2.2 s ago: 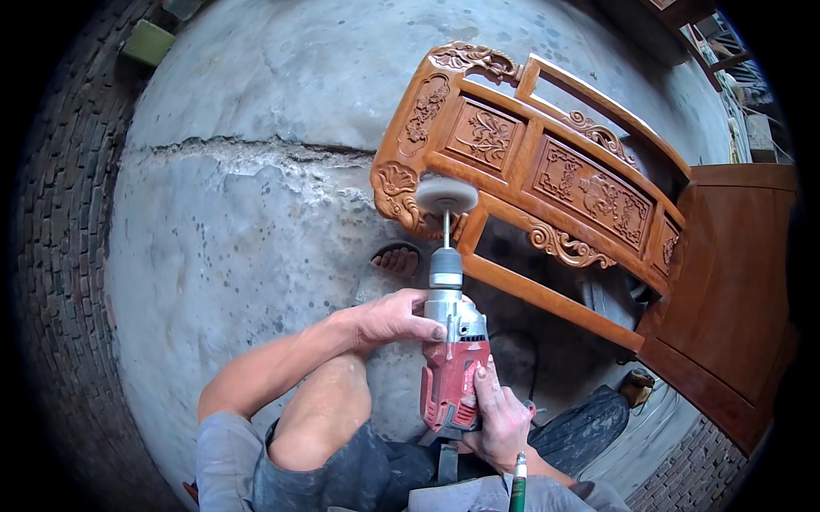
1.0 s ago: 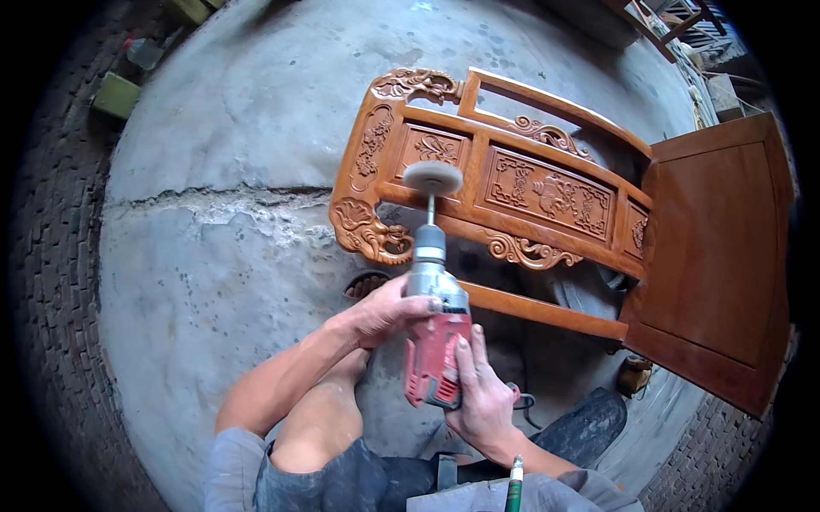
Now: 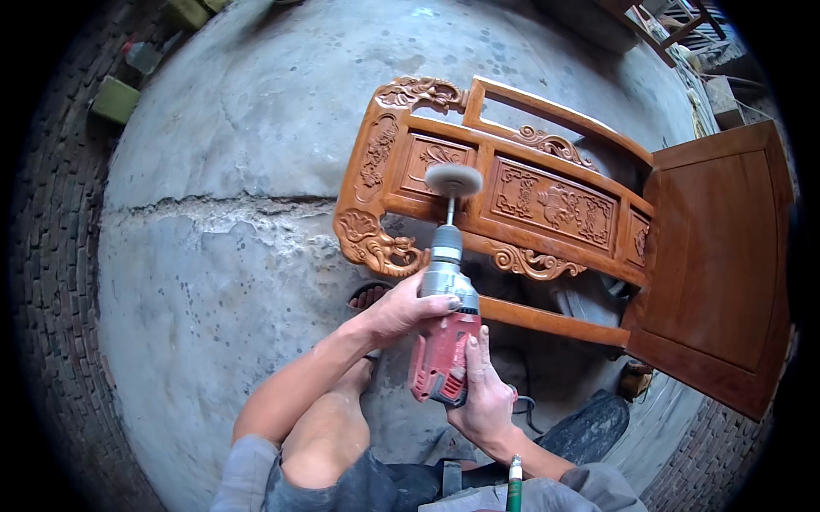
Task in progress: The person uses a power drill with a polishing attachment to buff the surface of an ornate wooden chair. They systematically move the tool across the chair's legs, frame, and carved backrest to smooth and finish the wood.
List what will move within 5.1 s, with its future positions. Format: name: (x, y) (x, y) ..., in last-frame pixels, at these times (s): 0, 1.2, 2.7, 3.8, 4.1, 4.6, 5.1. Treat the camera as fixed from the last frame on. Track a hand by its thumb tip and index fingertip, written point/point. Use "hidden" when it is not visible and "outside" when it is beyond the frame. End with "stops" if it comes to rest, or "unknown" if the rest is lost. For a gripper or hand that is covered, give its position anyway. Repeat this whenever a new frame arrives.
red power drill with polishing wheel: (447, 317) (432, 269) (494, 270) (544, 276) (597, 286) (580, 261) (542, 222)
left hand: (452, 300)/(455, 281) (432, 250)/(440, 240) (497, 251)/(496, 244) (552, 256)/(550, 255) (606, 269)/(602, 268) (588, 240)/(582, 239) (545, 202)/(545, 208)
right hand: (462, 391)/(469, 336) (465, 359)/(461, 293) (514, 358)/(519, 298) (545, 367)/(569, 304) (574, 375)/(618, 317) (565, 350)/(606, 292) (549, 320)/(571, 252)

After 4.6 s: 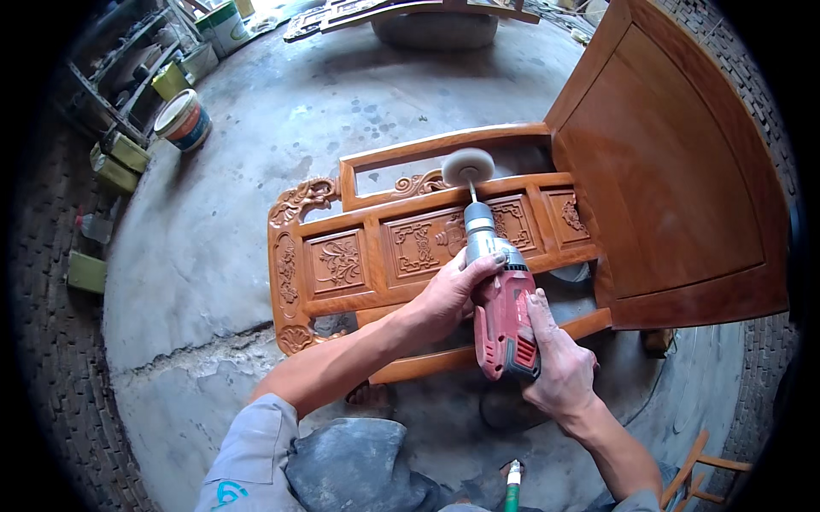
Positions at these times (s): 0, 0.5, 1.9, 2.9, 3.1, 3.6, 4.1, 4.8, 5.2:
red power drill with polishing wheel: (498, 279) (441, 265) (445, 324) (507, 322) (528, 310) (533, 319) (508, 340) (543, 323) (540, 342)
left hand: (494, 256)/(498, 254) (431, 247)/(446, 246) (435, 309)/(451, 299) (505, 301)/(513, 293) (528, 295)/(530, 289) (536, 300)/(538, 293) (507, 322)/(508, 313) (540, 307)/(544, 299) (538, 326)/(540, 315)
right hand: (533, 367)/(534, 298) (500, 349)/(474, 281) (508, 395)/(479, 342) (539, 404)/(541, 342) (542, 400)/(558, 338) (556, 405)/(565, 342) (547, 420)/(543, 360) (562, 413)/(576, 350) (561, 429)/(570, 369)

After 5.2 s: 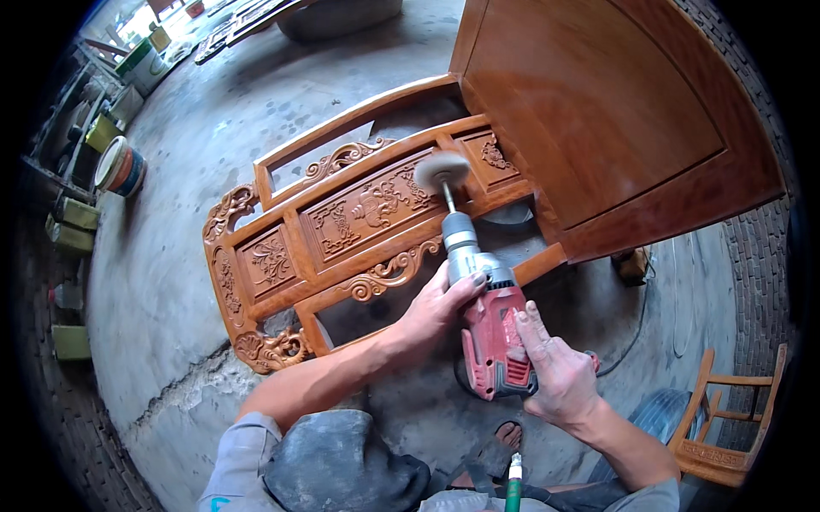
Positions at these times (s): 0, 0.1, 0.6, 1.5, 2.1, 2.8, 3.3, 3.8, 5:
red power drill with polishing wheel: (486, 294) (483, 292) (486, 302) (425, 321) (493, 280) (563, 207) (559, 199) (571, 227) (541, 224)
left hand: (476, 277)/(482, 265) (472, 277)/(477, 264) (477, 287)/(477, 272) (407, 307)/(417, 295) (480, 270)/(493, 252) (538, 177)/(563, 187) (533, 168)/(557, 178) (553, 197)/(571, 206) (546, 193)/(543, 209)
right hand: (537, 383)/(523, 317) (535, 382)/(521, 316) (532, 388)/(521, 326) (494, 399)/(459, 340) (539, 373)/(539, 299) (639, 243)/(594, 238) (633, 233)/(592, 230) (635, 266)/(595, 265) (568, 278)/(535, 264)

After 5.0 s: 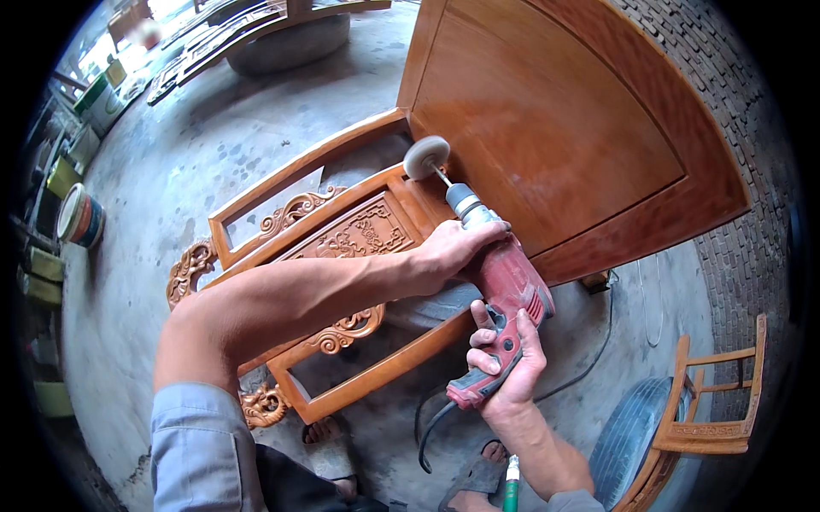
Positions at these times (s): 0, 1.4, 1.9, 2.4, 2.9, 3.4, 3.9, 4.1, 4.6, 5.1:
red power drill with polishing wheel: (500, 260) (515, 265) (519, 273) (520, 282) (526, 295) (533, 302) (535, 315) (526, 302) (533, 315) (490, 378)
left hand: (503, 228)/(500, 242) (509, 229)/(518, 242) (514, 237)/(519, 249) (517, 248)/(523, 260) (523, 265)/(528, 273) (531, 279)/(533, 282) (532, 289)/(536, 291) (521, 271)/(524, 278) (533, 291)/(533, 293) (490, 364)/(482, 348)
right hand: (531, 311)/(497, 300) (530, 322)/(512, 307) (540, 329)/(516, 315) (539, 341)/(517, 328) (541, 356)/(521, 342) (549, 365)/(526, 355) (551, 373)/(526, 363) (544, 359)/(518, 350) (551, 374)/(524, 366) (525, 426)/(487, 436)

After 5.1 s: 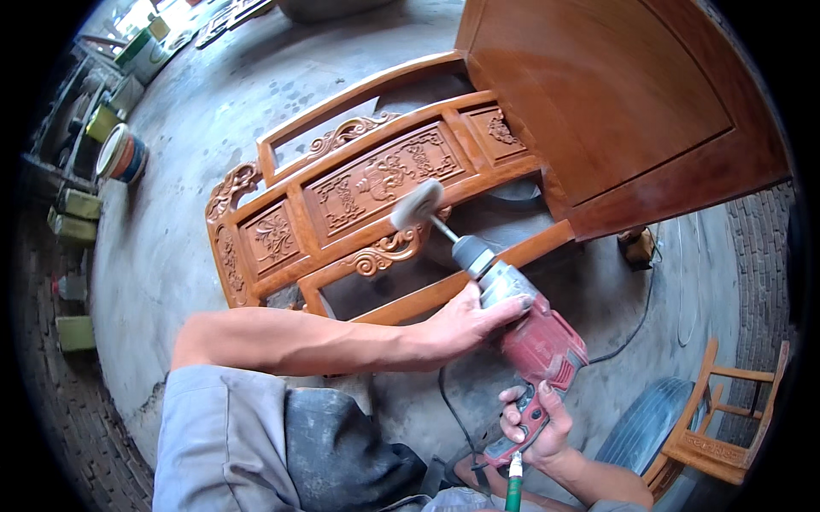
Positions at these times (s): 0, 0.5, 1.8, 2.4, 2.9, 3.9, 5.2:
red power drill with polishing wheel: (527, 323) (507, 335) (492, 354) (520, 333) (536, 323) (462, 331) (437, 371)
left hand: (531, 302)/(523, 290) (506, 318)/(502, 301) (485, 343)/(481, 326) (521, 324)/(516, 307) (539, 310)/(535, 300) (449, 318)/(450, 310) (423, 346)/(430, 344)
right hand: (553, 384)/(513, 389) (532, 391)/(497, 391) (529, 406)/(501, 397) (554, 391)/(520, 399) (571, 374)/(533, 391) (512, 367)/(484, 373) (489, 402)/(462, 417)

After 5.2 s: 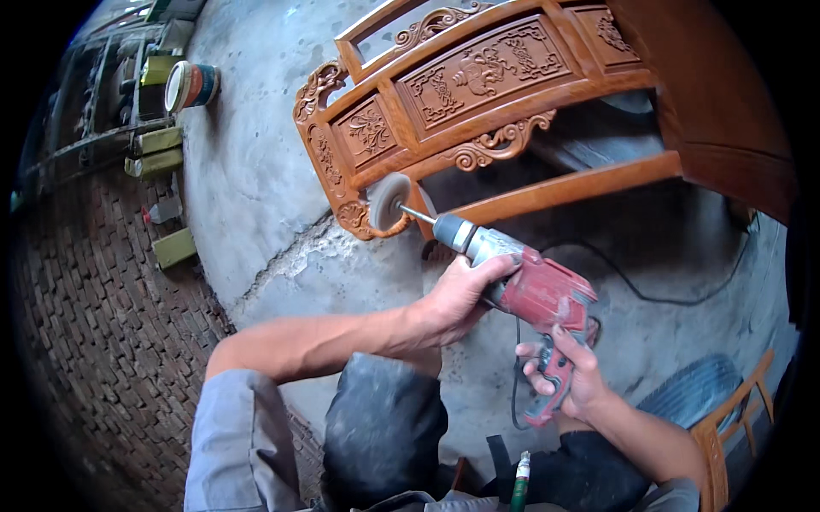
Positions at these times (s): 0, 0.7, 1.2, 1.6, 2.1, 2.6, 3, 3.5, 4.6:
red power drill with polishing wheel: (523, 279) (450, 320) (422, 330) (403, 315) (418, 318) (444, 296) (472, 303) (454, 202) (504, 72)
left hand: (513, 254)/(521, 250) (457, 300)/(459, 300) (429, 308)/(426, 308) (407, 287)/(405, 289) (429, 296)/(426, 295) (468, 273)/(461, 267) (483, 262)/(503, 274) (499, 174)/(497, 201) (534, 59)/(530, 70)
right hand: (562, 323)/(535, 327) (466, 361)/(448, 356) (436, 364)/(423, 359) (410, 350)/(398, 343) (423, 355)/(411, 344) (443, 342)/(428, 328) (420, 352)/(451, 347) (371, 300)/(468, 245) (470, 152)/(488, 81)

